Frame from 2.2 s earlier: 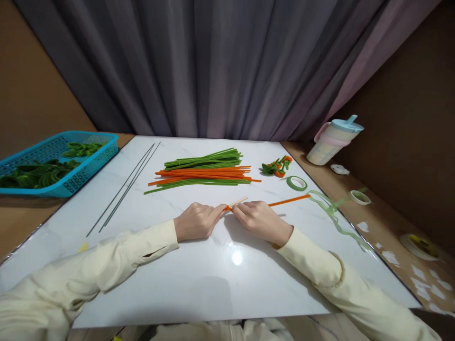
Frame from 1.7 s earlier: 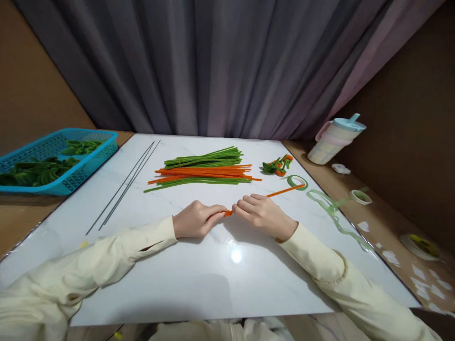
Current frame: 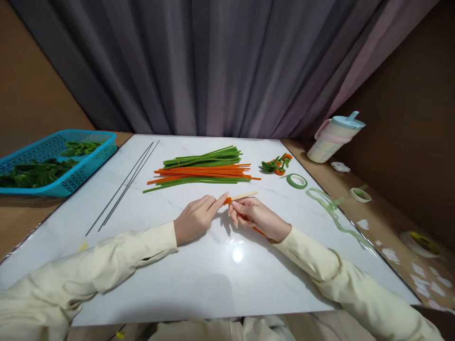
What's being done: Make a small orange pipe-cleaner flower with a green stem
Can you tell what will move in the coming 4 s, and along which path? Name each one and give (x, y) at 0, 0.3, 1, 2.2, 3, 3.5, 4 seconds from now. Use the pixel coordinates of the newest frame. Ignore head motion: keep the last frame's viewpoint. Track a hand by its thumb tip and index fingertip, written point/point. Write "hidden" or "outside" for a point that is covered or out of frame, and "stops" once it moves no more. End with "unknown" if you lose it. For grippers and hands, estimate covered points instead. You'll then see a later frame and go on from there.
orange pipe cleaner: (228, 201) (229, 201) (226, 198) (234, 215) (233, 213) (226, 203) (230, 208)
thin wooden stick: (235, 198) (233, 195) (233, 194) (239, 216) (239, 208) (228, 197) hidden
left hand: (212, 207)/(231, 194) (215, 206)/(230, 196) (218, 202)/(230, 195) (225, 221)/(235, 215) (224, 213)/(233, 207) (219, 201)/(223, 196) (223, 210)/(229, 209)
right hand: (230, 202)/(231, 215) (229, 200)/(228, 211) (231, 200)/(232, 215) (239, 209)/(239, 218) (230, 211)/(234, 224) (235, 214)/(232, 215) (240, 204)/(237, 209)

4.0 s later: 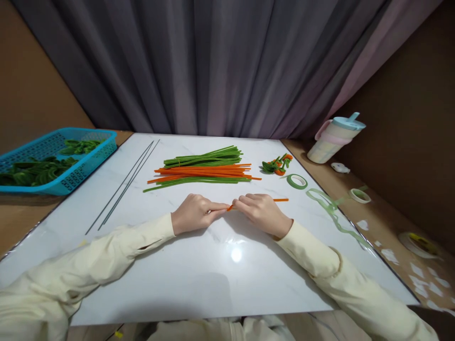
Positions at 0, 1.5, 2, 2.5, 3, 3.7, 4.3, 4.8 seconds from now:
orange pipe cleaner: (230, 207) (229, 200) (227, 195) (229, 206) (234, 217) (230, 199) (229, 201) (230, 205)
thin wooden stick: hidden (233, 196) (229, 192) (234, 205) (240, 220) (235, 196) (233, 199) hidden
left hand: (223, 210)/(230, 209) (222, 203)/(229, 197) (220, 198)/(225, 193) (223, 208)/(229, 203) (228, 220)/(234, 218) (223, 202)/(230, 198) (222, 204)/(229, 200) (224, 206)/(230, 204)
right hand: (241, 204)/(237, 209) (237, 211)/(234, 216) (241, 209)/(235, 208) (235, 210)/(233, 210) (237, 209)/(239, 217) (232, 200)/(232, 213) (237, 212)/(234, 213) (238, 207)/(239, 211)

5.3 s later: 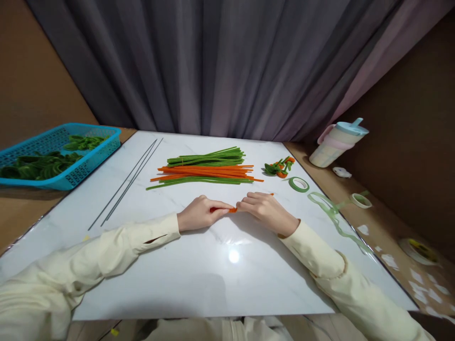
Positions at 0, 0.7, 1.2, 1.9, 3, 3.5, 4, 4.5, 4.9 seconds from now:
orange pipe cleaner: (233, 210) (236, 216) (237, 210) (233, 199) (234, 203) (235, 211) (238, 218) (235, 204) (235, 201)
thin wooden stick: hidden (244, 216) (243, 208) (238, 197) hidden hidden (245, 221) (242, 203) (241, 199)
left hand: (226, 210)/(233, 209) (227, 216)/(234, 211) (218, 212)/(236, 208) (219, 203)/(231, 197) (224, 207)/(232, 202) (223, 213)/(234, 212) (224, 219)/(237, 217) (225, 209)/(233, 201) (218, 206)/(232, 199)
right hand: (243, 205)/(240, 211) (239, 211)/(239, 220) (237, 209)/(238, 215) (232, 201)/(236, 217) (239, 207)/(240, 209) (245, 206)/(241, 212) (239, 214)/(241, 222) (239, 206)/(241, 207) (238, 204)/(238, 205)

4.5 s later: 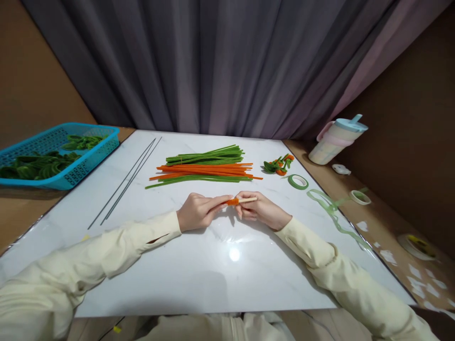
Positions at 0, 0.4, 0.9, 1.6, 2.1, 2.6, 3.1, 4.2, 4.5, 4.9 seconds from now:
orange pipe cleaner: (234, 202) (234, 199) (233, 195) (232, 194) (233, 198) (235, 205) (238, 218) (231, 194) (231, 195) (231, 198)
thin wooden stick: (240, 201) (240, 197) (238, 193) (237, 192) (239, 200) (241, 210) (244, 220) (237, 192) (237, 194) (237, 197)
left hand: (223, 206)/(231, 198) (217, 204)/(230, 197) (214, 202)/(230, 194) (213, 202)/(229, 193) (220, 204)/(230, 197) (223, 210)/(234, 205) (225, 220)/(236, 217) (222, 197)/(225, 195) (222, 198)/(225, 196) (223, 201)/(225, 199)
right hand: (238, 203)/(240, 205) (236, 202)/(237, 203) (234, 200)/(235, 204) (238, 201)/(236, 209) (238, 202)/(239, 205) (246, 199)/(240, 205) (241, 213)/(242, 220) (240, 201)/(237, 207) (247, 208)/(238, 206) (241, 203)/(241, 206)

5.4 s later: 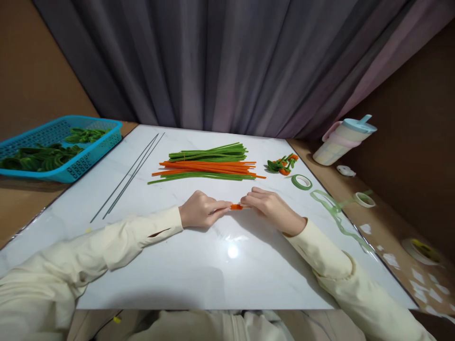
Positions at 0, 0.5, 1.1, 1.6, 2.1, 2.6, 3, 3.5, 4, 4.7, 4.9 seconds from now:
orange pipe cleaner: (236, 207) (239, 208) (237, 194) (237, 196) (235, 192) (235, 196) (236, 199) (237, 197) (237, 194) (237, 202) (237, 203)
thin wooden stick: (244, 207) (248, 209) (245, 192) (245, 193) (241, 190) (243, 193) (243, 196) (244, 195) (246, 192) hidden hidden
left hand: (226, 209)/(232, 207) (227, 211)/(235, 206) (225, 198)/(230, 195) (223, 202)/(231, 195) (219, 200)/(229, 192) (223, 203)/(232, 194) (222, 204)/(233, 198) (219, 203)/(231, 197) (217, 200)/(231, 194) (224, 206)/(232, 200) (224, 208)/(234, 200)
right hand: (249, 201)/(243, 209) (243, 201)/(246, 208) (242, 196)/(240, 192) (243, 195)/(242, 195) (239, 194)/(239, 198) (242, 189)/(244, 200) (243, 193)/(239, 203) (244, 195)/(242, 201) (248, 200)/(246, 195) (237, 205)/(237, 204) (238, 204)/(238, 209)

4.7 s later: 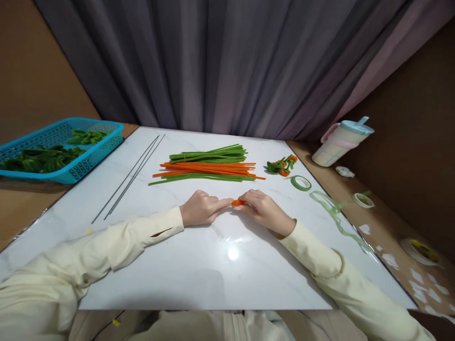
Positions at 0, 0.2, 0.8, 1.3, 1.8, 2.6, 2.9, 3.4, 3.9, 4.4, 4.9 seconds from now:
orange pipe cleaner: (237, 203) (237, 204) (238, 205) (233, 206) (234, 214) (240, 213) (239, 210) (237, 201) (235, 200) (233, 205) (232, 203)
left hand: (224, 206)/(232, 201) (225, 209)/(234, 201) (226, 208)/(234, 204) (230, 210)/(233, 203) (229, 216)/(237, 208) (229, 215)/(236, 209) (227, 212)/(235, 207) (227, 205)/(232, 201) (226, 203)/(232, 199) (220, 208)/(242, 202) (220, 206)/(238, 202)
right hand: (238, 205)/(237, 205) (238, 205)/(238, 210) (235, 206)/(234, 202) (238, 208)/(239, 212) (235, 211)/(239, 216) (241, 207)/(245, 216) (245, 209)/(241, 215) (247, 202)/(240, 201) (240, 200)/(241, 202) (240, 202)/(245, 208) (242, 203)/(244, 206)

